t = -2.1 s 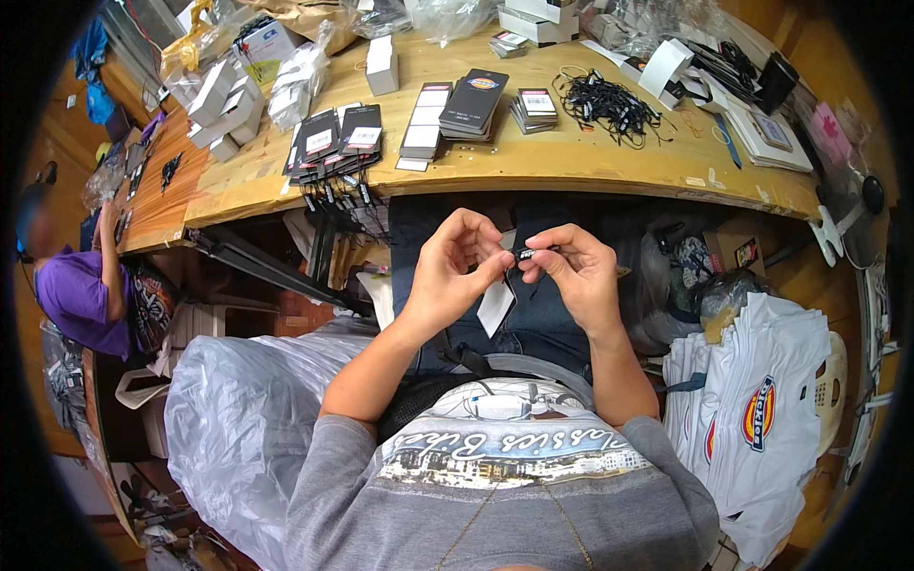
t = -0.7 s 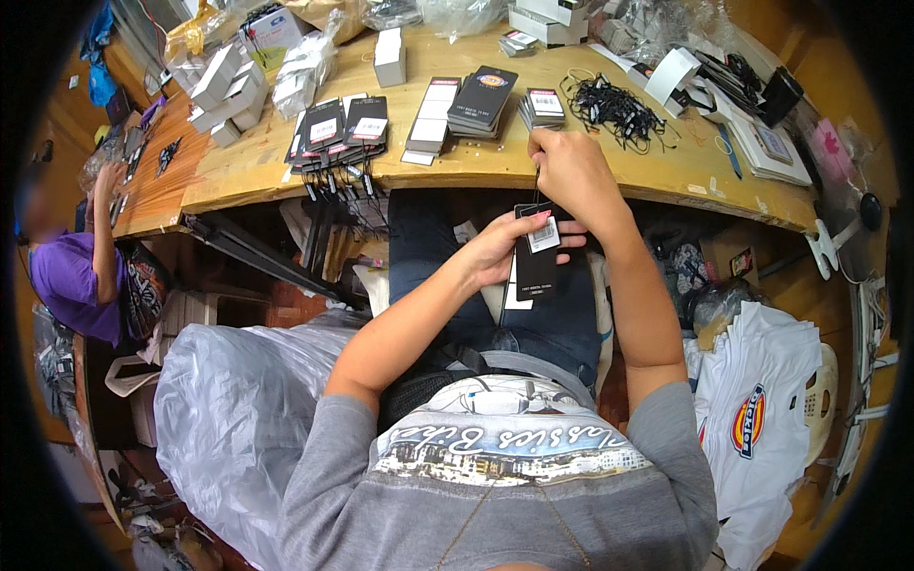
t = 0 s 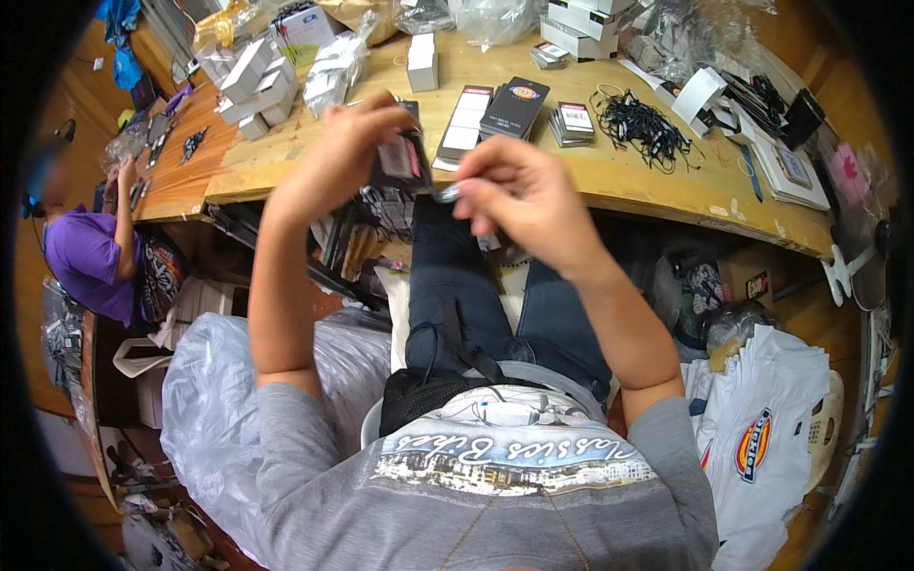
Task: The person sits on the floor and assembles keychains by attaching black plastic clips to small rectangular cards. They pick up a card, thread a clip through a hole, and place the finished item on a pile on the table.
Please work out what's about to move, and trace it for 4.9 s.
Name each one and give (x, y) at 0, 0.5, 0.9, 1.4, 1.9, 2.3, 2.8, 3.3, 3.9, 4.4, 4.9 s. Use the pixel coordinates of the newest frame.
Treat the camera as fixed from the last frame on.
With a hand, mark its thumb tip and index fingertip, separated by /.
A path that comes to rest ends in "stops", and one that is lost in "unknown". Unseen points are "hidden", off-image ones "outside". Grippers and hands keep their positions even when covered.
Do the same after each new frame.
bundle of hang tags with black cord: (401, 154) (401, 123) stops
black logo card: (514, 108) (514, 108) (508, 111) (500, 80) (516, 141) (514, 177) (525, 202) (551, 235) (548, 239) (573, 212) (590, 228)
long white label card: (466, 121) (466, 121) (466, 117) (464, 83) (507, 186) (510, 223) (523, 245) (543, 269) (534, 274) (549, 266) (568, 257)
small barcode tag: (574, 118) (574, 118) (574, 118) (574, 118) (574, 118) (566, 116) (552, 168) (554, 211) (552, 218) (582, 191) (607, 210)
black cord with plastic clip: hidden hidden hidden hidden hidden hidden hidden (624, 123) (643, 92) (657, 54) (627, 136)
left hand: (376, 140)/(403, 126) (376, 92)/(392, 84) (463, 133)/(469, 80) (449, 48)/(437, 28) (489, 93)/(489, 96) (488, 128)/(489, 137) (507, 161)/(504, 167) (545, 198)/(539, 197) (541, 205)/(538, 204) (566, 179)/(569, 175) (595, 189)/(591, 184)
right hand: (464, 189)/(459, 178) (406, 159)/(405, 145) (511, 119)/(536, 87) (504, 42)/(496, 24) (554, 89)/(553, 80) (568, 118)/(574, 105) (563, 150)/(567, 146) (616, 119)/(623, 122) (637, 78)/(639, 80) (668, 39)/(663, 30) (668, 85)/(666, 75)

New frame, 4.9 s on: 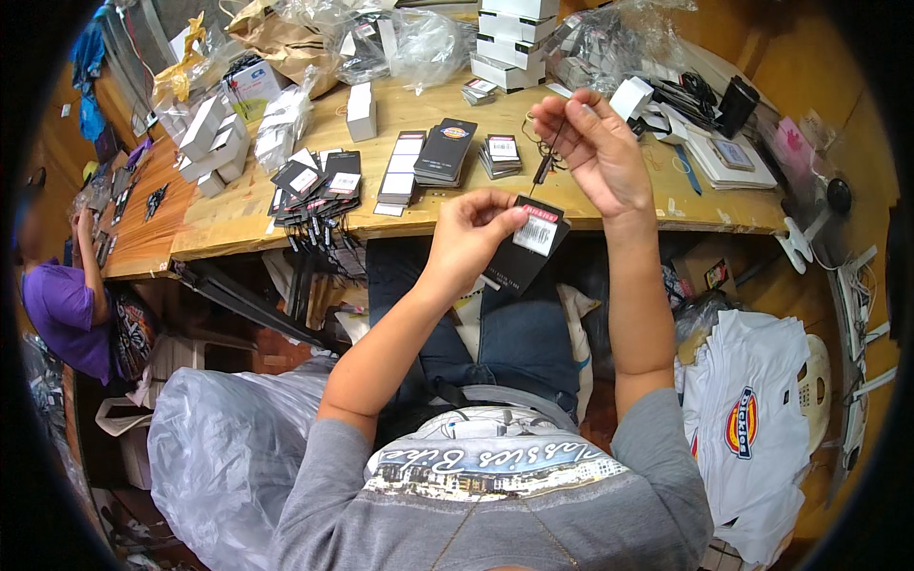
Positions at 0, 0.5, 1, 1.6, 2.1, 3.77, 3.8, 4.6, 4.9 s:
black logo card: (523, 250) (481, 265) (464, 254) (464, 263) (466, 262) (488, 265) (487, 266) (498, 259) (502, 268)
long white label card: (494, 278) (471, 262) (446, 245) (453, 258) (457, 259) hidden hidden hidden hidden
small barcode tag: (537, 231) (484, 241) (499, 252) (498, 252) (498, 255) (493, 276) (493, 277) (505, 262) (507, 268)
left hand: (524, 213)/(521, 209) (475, 233)/(461, 231) (485, 254)/(440, 243) (488, 259)/(451, 248) (485, 263)/(456, 251) (474, 268)/(477, 254) (474, 268)/(478, 255) (471, 267)/(480, 252) (473, 276)/(485, 265)
right hand: (579, 105)/(577, 96) (581, 212)/(578, 209) (511, 261)/(519, 264) (514, 260)/(521, 263) (511, 262)/(517, 265) (508, 269)/(514, 266) (507, 268)/(513, 265) (511, 273)/(522, 271) (515, 280)/(520, 277)

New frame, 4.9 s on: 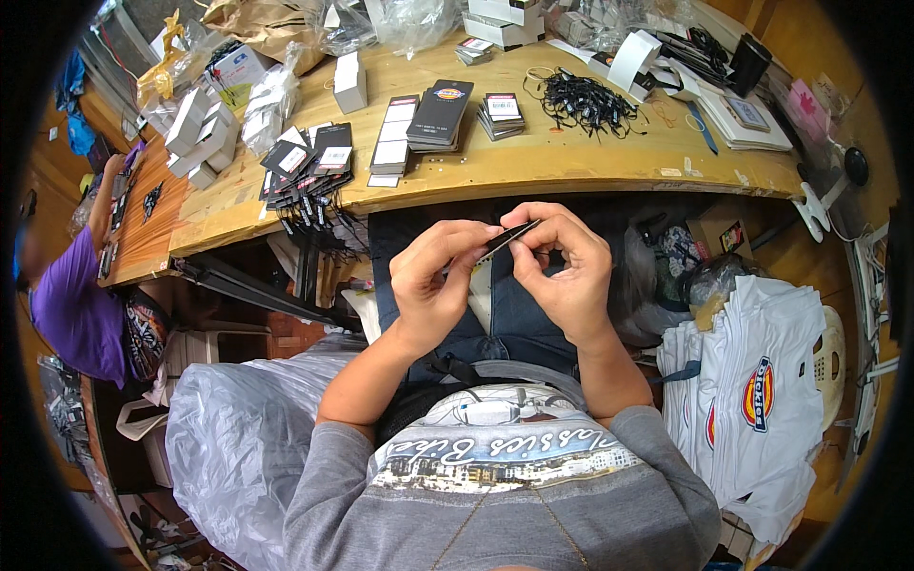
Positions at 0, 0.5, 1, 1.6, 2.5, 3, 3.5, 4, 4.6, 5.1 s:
black logo card: (507, 238) (516, 246) (510, 259) (484, 273) (496, 275) (488, 279) (487, 291) (498, 311) (483, 299) (488, 310)
long white label card: hidden (503, 250) (456, 276) (471, 291) (475, 276) (483, 290) (478, 303) (486, 311) (472, 304) (478, 310)
black cord with plastic clip: hidden hidden hidden (507, 276) (528, 251) (530, 237) (523, 246) (524, 251) (495, 266) (484, 266)
left hand: (475, 248)/(487, 236) (475, 278)/(499, 264) (478, 276)/(489, 265) (469, 256)/(464, 252) (478, 239)/(483, 230) (498, 247)/(482, 230) (506, 252)/(483, 237) (511, 254)/(494, 241) (442, 145)/(477, 145) (434, 153)/(470, 147)
right hand: (522, 251)/(527, 247) (515, 260)/(525, 256) (512, 265)/(528, 241) (503, 263)/(516, 223) (546, 240)/(538, 230) (546, 237)/(538, 221) (539, 240)/(534, 233) (535, 243)/(530, 239) (505, 257)/(503, 257) (491, 266)/(494, 268)

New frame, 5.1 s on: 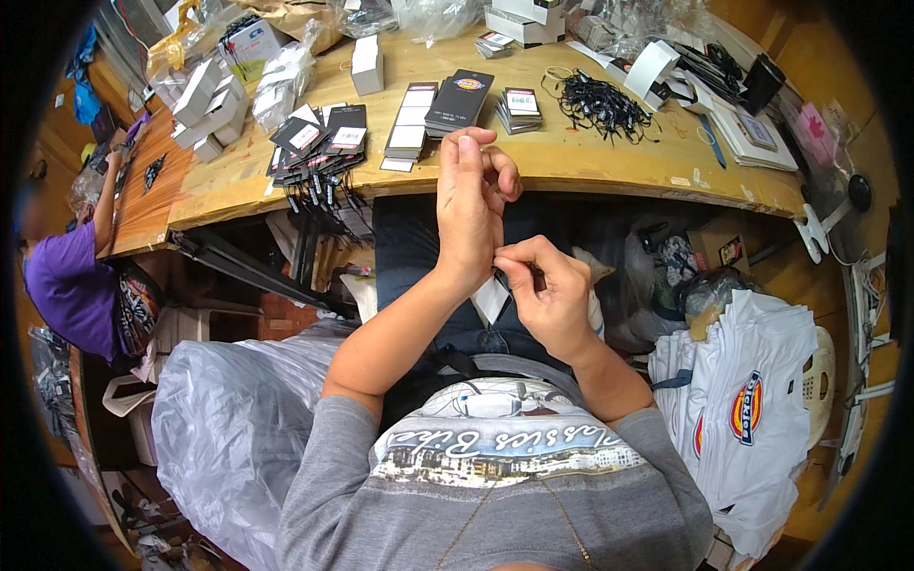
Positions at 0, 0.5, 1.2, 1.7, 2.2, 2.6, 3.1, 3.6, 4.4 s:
black logo card: (498, 301) (520, 264) (509, 247) (321, 136) hidden hidden hidden hidden hidden
long white label card: (488, 301) (506, 286) hidden hidden hidden hidden hidden hidden hidden
small barcode tag: hidden (538, 234) (517, 239) hidden hidden hidden hidden hidden hidden
black cord with plastic clip: (497, 257) (547, 175) (533, 177) hidden hidden hidden hidden hidden hidden
black logo card: (460, 100) (460, 100) (460, 100) (460, 100) (457, 106) (453, 78) (459, 139) (463, 170) (505, 228)
long white label card: (410, 120) (410, 120) (410, 120) (410, 120) (411, 121) (407, 78) (448, 196) (458, 227) (491, 275)
small barcode tag: (521, 101) (521, 101) (521, 101) (521, 101) (521, 101) (521, 101) (521, 101) (514, 122) (513, 202)
left hand: (458, 139)/(494, 137) (545, 215)/(542, 196) (515, 229)/(515, 211) (306, 123)/(336, 129) (408, 130)/(422, 79) (401, 60)/(399, 34) (450, 99)/(462, 99) (450, 143)/(460, 137) (505, 201)/(508, 193)
right hand: (504, 258)/(508, 260) (552, 159)/(559, 163) (536, 160)/(543, 158) (369, 200)/(363, 179) (465, 111)/(482, 69) (463, 44)/(454, 31) (528, 101)/(532, 82) (524, 106)/(530, 104) (608, 114)/(604, 107)

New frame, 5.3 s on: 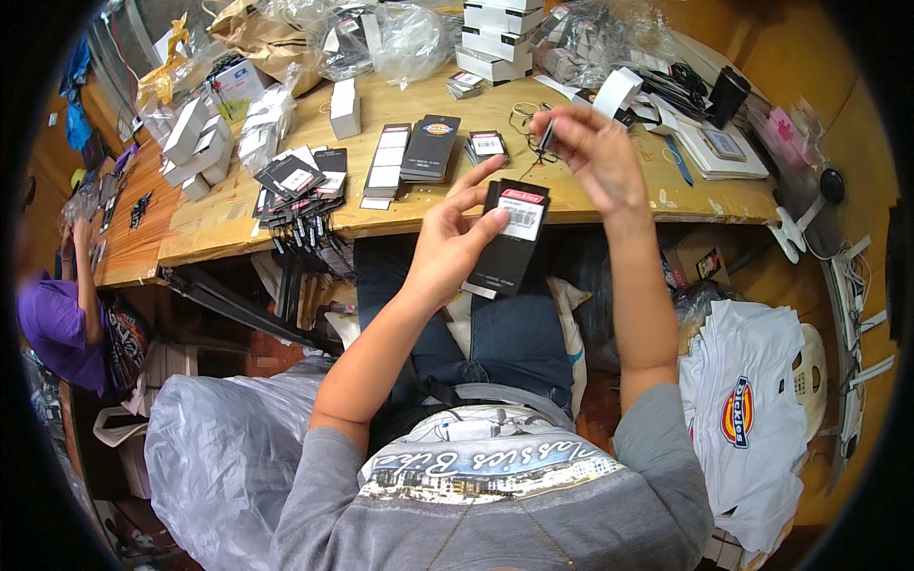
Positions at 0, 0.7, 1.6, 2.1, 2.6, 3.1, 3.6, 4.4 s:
black logo card: (507, 240) (473, 277) (470, 262) (461, 254) (482, 259) (474, 274) (486, 269) (473, 310)
long white label card: (481, 285) (470, 323) (457, 264) (458, 262) (459, 259) (461, 257) (471, 279) (440, 335)
small barcode tag: (520, 214) (471, 251) (489, 258) (493, 258) (492, 260) hidden hidden (478, 303)
left hand: (509, 214)/(516, 197) (463, 251)/(469, 237) (471, 271)/(458, 255) (457, 268)/(452, 245) (455, 283)/(466, 256) (448, 259)/(451, 244) (461, 280)/(471, 271) (479, 277)/(474, 286)
right hand: (558, 124)/(550, 112) (591, 221)/(587, 216) (501, 259)/(506, 259) (505, 260)/(512, 257) (500, 269)/(506, 265) (489, 275)/(500, 272) (490, 279)/(503, 275) (482, 296)/(492, 267)

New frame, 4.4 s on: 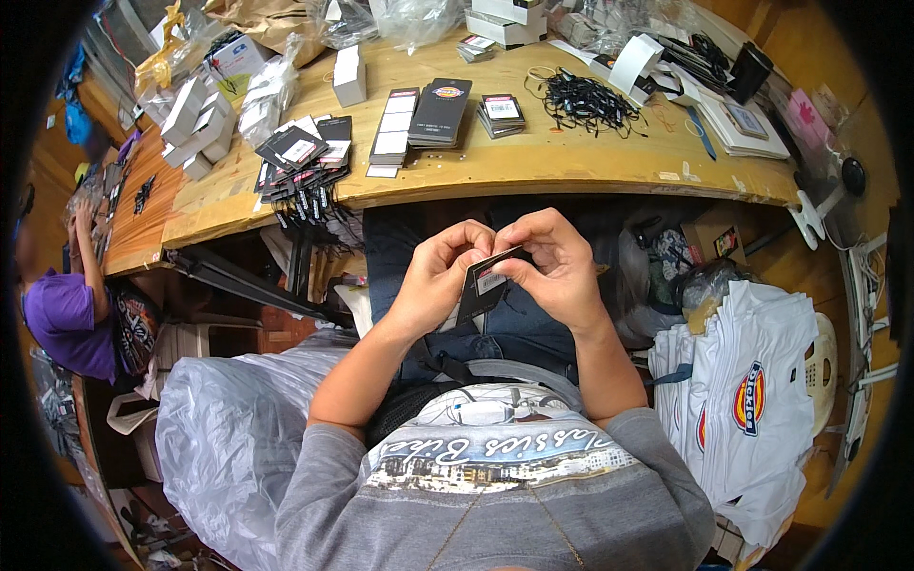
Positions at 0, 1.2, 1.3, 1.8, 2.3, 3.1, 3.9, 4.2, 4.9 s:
black logo card: (487, 285) (460, 257) (476, 277) (490, 281) (481, 282) (482, 301) (494, 272) (424, 295) (297, 141)
long white label card: (451, 314) (452, 258) (470, 263) (472, 282) (474, 301) (470, 310) (430, 310) (411, 310) hidden
small barcode tag: (493, 277) hidden hidden (493, 281) hidden hidden hidden hidden (294, 145)
black cord with plastic clip: hidden (499, 253) (515, 253) (515, 245) (508, 247) (508, 266) (508, 234) (483, 224) hidden
left hand: (494, 250)/(489, 259) (450, 230)/(454, 221) (466, 243)/(468, 230) (490, 245)/(490, 234) (496, 248)/(487, 224) (484, 273)/(489, 264) (484, 287)/(501, 229) (419, 269)/(465, 236) (252, 166)/(273, 141)
right hand: (497, 270)/(508, 239) (523, 250)/(510, 242) (527, 249)/(513, 237) (525, 248)/(522, 231) (520, 250)/(519, 237) (520, 261)/(520, 251) (523, 232)/(523, 220) (503, 225)/(500, 209) (416, 129)/(423, 111)

